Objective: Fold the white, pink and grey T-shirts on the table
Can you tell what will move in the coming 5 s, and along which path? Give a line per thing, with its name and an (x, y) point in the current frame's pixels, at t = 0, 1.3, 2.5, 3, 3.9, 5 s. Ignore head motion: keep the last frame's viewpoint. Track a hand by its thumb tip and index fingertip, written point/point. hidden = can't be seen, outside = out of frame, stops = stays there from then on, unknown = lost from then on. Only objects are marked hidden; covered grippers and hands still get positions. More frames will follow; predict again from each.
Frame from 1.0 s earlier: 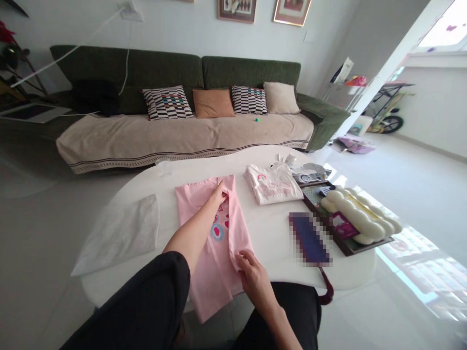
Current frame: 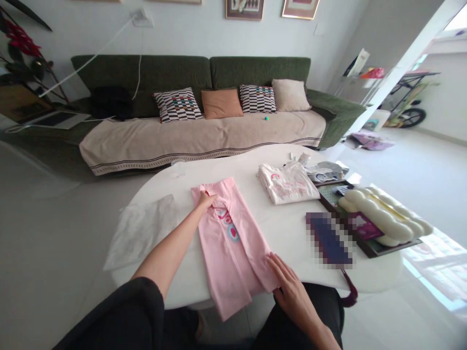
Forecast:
pink T-shirt: (232, 243) (230, 241) (229, 241) (228, 243) (224, 232) (222, 272)
right hand: (278, 284)/(266, 259) (250, 254)/(249, 235) (250, 255)/(249, 235) (250, 255)/(249, 235) (245, 289)/(237, 265) unknown

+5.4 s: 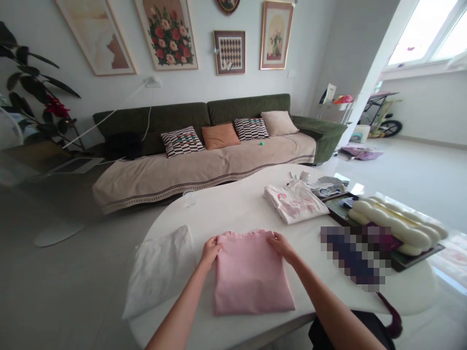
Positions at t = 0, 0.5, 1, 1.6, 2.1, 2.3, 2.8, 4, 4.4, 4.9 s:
pink T-shirt: (251, 271) (249, 264) (246, 266) (248, 260) (246, 258) (245, 257) (259, 300) (269, 279) (260, 275) (264, 282)
left hand: (225, 244)/(225, 239) (223, 240)/(220, 228) (231, 249)/(226, 236) (216, 235)/(217, 236) (238, 247)/(234, 232) (241, 248)/(235, 232) (224, 274)/(227, 263) (248, 240)/(247, 229) (249, 271)/(243, 253) (226, 294)/(220, 282)
right hand: (265, 238)/(264, 239) (264, 236)/(264, 224) (253, 250)/(254, 236) (265, 223)/(262, 225) (246, 249)/(246, 234) (246, 247)/(246, 232) outside/(247, 299) (277, 338)/(270, 331) (276, 272)/(274, 254) (298, 288)/(297, 275)

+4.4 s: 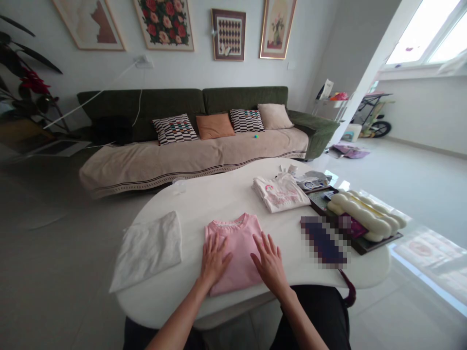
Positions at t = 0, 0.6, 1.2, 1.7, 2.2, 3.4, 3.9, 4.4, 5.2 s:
pink T-shirt: (236, 253) (238, 265) (251, 250) (284, 190) stops
grey T-shirt: (149, 249) (149, 249) (149, 249) (149, 249) (148, 250) (207, 298) (197, 258) (189, 226) (220, 252)
left hand: (231, 254)/(227, 238) (209, 273)/(204, 264) (225, 243)/(222, 231) (269, 196)/(260, 188) (188, 231)/(186, 223) unknown
right hand: (255, 254)/(254, 239) (273, 269)/(274, 258) (279, 240)/(274, 235) (300, 187)/(300, 178) (271, 202)/(272, 193) (250, 346)/outside unknown

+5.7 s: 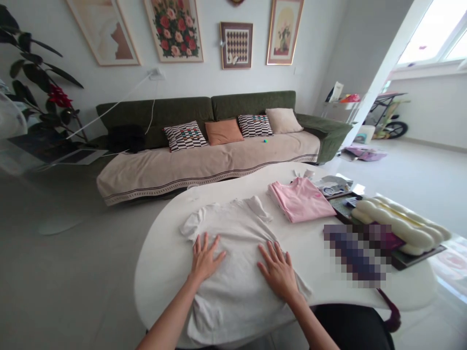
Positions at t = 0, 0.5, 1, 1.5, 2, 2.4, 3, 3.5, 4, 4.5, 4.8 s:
grey T-shirt: (239, 264) (240, 261) (242, 255) (244, 249) (244, 250) (246, 254) (246, 253) (248, 251) (250, 258) (253, 257) (258, 255)

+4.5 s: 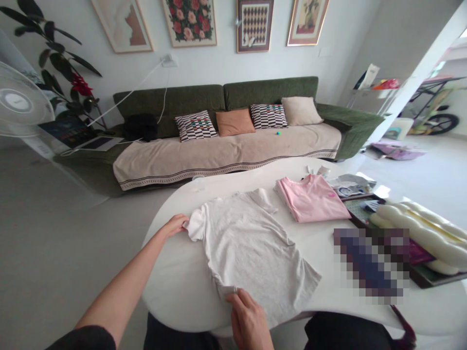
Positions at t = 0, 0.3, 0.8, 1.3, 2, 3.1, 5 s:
grey T-shirt: (252, 253) (257, 251) (264, 253) (264, 249) (261, 254) (252, 253) (249, 296)
left hand: (192, 220)/(189, 221) (193, 208)/(192, 206) (233, 192)/(233, 191) (245, 224)/(243, 211) (269, 200)/(266, 188) (231, 206)/(232, 202) (225, 345)/(230, 341)
right hand: (237, 306)/(226, 307) (249, 295)/(237, 287) (272, 289)/(266, 284) (251, 291)/(248, 267) (308, 268)/(308, 267) (295, 297)/(278, 275) (291, 340)/(280, 337)

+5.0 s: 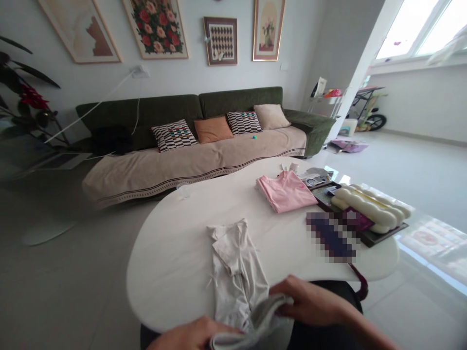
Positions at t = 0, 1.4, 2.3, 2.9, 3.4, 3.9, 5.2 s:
grey T-shirt: (239, 280) (236, 258) (239, 282) (276, 235) (287, 172) (286, 187) (279, 194)
left hand: (223, 325)/(227, 323) (232, 246)/(226, 230) (221, 298)/(225, 284) (218, 257)/(218, 245) (216, 254)/(217, 243) (217, 254)/(217, 243) (278, 200)/(271, 195)
right hand: (275, 304)/(268, 305) (233, 239)/(233, 225) (251, 315)/(232, 291) (281, 226)/(274, 227) (293, 177)/(291, 175) (288, 190)/(293, 183) (289, 198)/(289, 200)

